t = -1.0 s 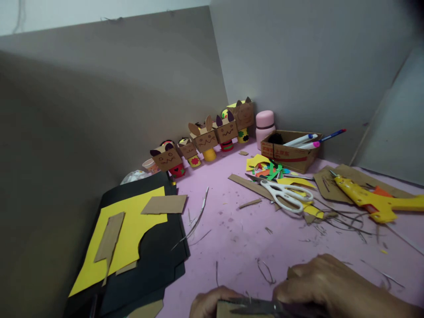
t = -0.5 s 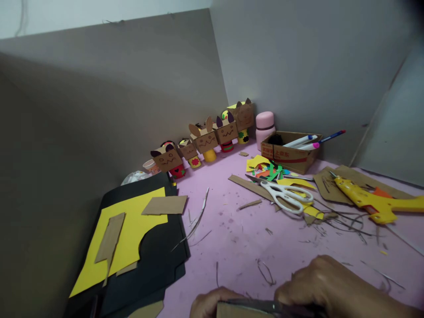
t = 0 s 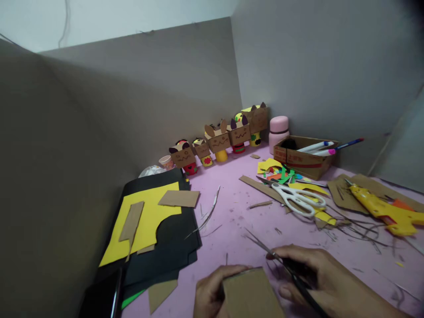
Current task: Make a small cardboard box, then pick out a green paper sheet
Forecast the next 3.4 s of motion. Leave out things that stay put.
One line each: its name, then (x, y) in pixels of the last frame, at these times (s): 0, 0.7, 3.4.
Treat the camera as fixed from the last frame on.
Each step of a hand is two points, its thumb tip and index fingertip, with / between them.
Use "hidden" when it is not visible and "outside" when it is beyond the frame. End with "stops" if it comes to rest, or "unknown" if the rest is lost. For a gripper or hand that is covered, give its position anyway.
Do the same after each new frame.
small brown cardboard box: (250, 297) outside (257, 258)
black-handled scissors: (288, 269) (282, 252) (289, 235)
left hand: (249, 308)/(249, 272) (268, 305)/(270, 294) (267, 250)/(277, 245)
right hand: (283, 290)/(266, 265) (269, 263)/(266, 248) (275, 243)/(269, 233)

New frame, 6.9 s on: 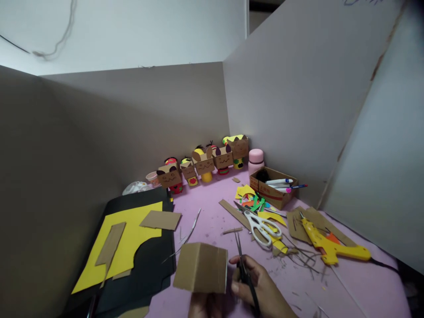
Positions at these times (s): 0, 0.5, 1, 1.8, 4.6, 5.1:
small brown cardboard box: (202, 269) (215, 278) (247, 284) (244, 297) (222, 308) (233, 311)
black-handled scissors: (244, 270) (249, 264) (249, 264) (250, 263) (254, 303) (254, 305)
left hand: (212, 275)/(212, 268) (224, 273)/(225, 264) (202, 270)/(220, 263) (214, 287)/(227, 270) (213, 283)/(223, 294) (218, 290)/(232, 300)
right hand: (232, 290)/(230, 264) (230, 278)/(238, 255) unknown

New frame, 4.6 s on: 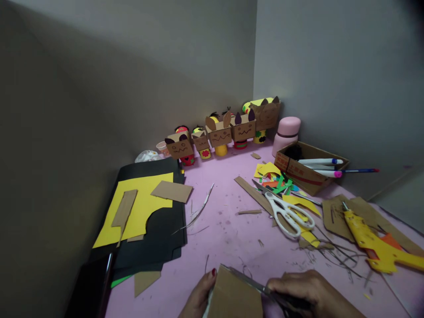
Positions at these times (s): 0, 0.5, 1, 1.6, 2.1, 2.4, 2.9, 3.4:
small brown cardboard box: (235, 298) (248, 303) (248, 302) (254, 305) (235, 286) (247, 281) (228, 260) (224, 250)
black-handled scissors: (272, 295) (272, 298) (274, 299) (274, 298) (279, 275) (291, 249) (280, 263) (269, 279)
left hand: (224, 269)/(236, 280) (231, 279)/(247, 288) (231, 278)/(247, 283) (238, 280)/(258, 296) (211, 260)/(229, 267) (212, 291)/(219, 241) (233, 278)/(198, 245) (231, 272)/(209, 258)
right hand: outside (283, 316)/outside outside outside (272, 299)/(256, 269) (279, 253)/(268, 238) (267, 279)/(259, 257) (264, 306)/(250, 267)

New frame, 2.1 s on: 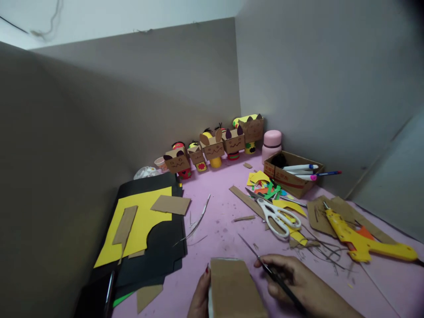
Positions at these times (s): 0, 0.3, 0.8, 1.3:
small brown cardboard box: (234, 290) (243, 279) (226, 263) (223, 256)
black-handled scissors: (272, 273) (280, 248) (272, 262) (264, 278)
left hand: (211, 267)/(228, 273) (211, 288)/(217, 247) (231, 279)/(198, 252) (230, 276)/(208, 264)
right hand: (265, 293)/(252, 271) (269, 251)/(262, 241) (261, 277)/(254, 259) (260, 303)/(246, 270)

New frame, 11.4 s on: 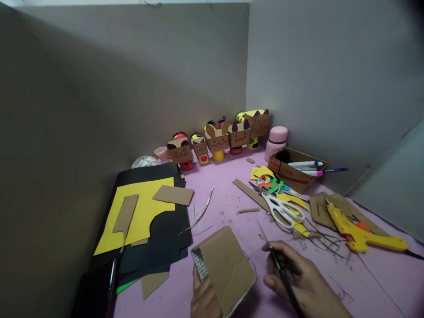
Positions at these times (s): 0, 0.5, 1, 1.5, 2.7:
small brown cardboard box: hidden (217, 235) (235, 233) (241, 247) (223, 236)
black-handled scissors: (277, 262) (263, 236) (266, 245) (265, 238) (255, 238)
right hand: (263, 277)/(262, 255) (253, 241)/(255, 221) (254, 252)/(249, 226) (261, 240)/(249, 230) (256, 248)/(255, 226)

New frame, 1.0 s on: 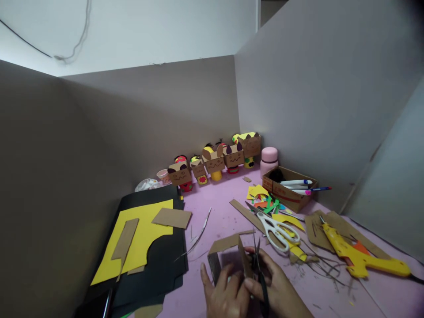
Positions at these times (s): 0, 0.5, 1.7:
small brown cardboard box: (230, 259) (235, 274) (219, 262)
black-handled scissors: (260, 272) (260, 264) (254, 265)
left hand: (249, 285)/(251, 283) (242, 303)/(206, 245) (230, 284)/(197, 246)
right hand: (247, 279)/(244, 250) (253, 266)/(245, 255) (255, 276)/(254, 251)

